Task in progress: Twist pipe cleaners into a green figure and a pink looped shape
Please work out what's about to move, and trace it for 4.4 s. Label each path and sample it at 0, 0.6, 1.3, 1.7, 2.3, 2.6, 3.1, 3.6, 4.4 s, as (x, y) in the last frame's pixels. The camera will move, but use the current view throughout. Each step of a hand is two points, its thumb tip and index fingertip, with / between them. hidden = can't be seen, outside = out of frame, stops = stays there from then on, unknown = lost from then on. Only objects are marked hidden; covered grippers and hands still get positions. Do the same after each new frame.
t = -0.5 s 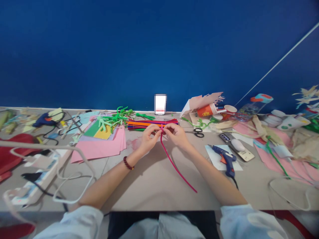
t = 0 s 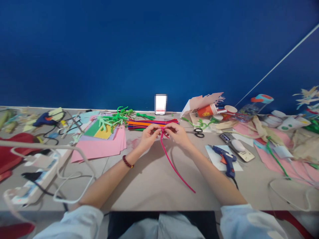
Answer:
left hand: (161, 130)/(161, 129) (162, 131)/(161, 130) (162, 133)/(162, 132) (163, 132)/(163, 133) (165, 133)/(165, 135) (162, 130)/(163, 133) (163, 132)/(164, 131) (163, 131)/(163, 133) (164, 132)/(163, 134)

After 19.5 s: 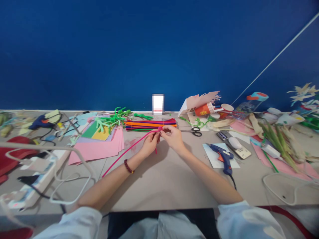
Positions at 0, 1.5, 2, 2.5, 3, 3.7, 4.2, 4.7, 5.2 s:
pink pipe cleaner bunch: (159, 131) (158, 132) (159, 135) (159, 139) (161, 134) (160, 133) stops
left hand: (159, 132)/(161, 136) (159, 130)/(159, 134) (159, 135)/(161, 137) (159, 139)/(160, 141) (162, 132)/(160, 139) (163, 131)/(160, 130) stops
right hand: (161, 132)/(161, 131) (160, 132)/(160, 131) (164, 130)/(162, 130) (163, 137)/(161, 138) (164, 131)/(159, 131) (165, 129)/(163, 129) (162, 128)/(163, 128) (162, 129)/(162, 129) (162, 128)/(164, 127)

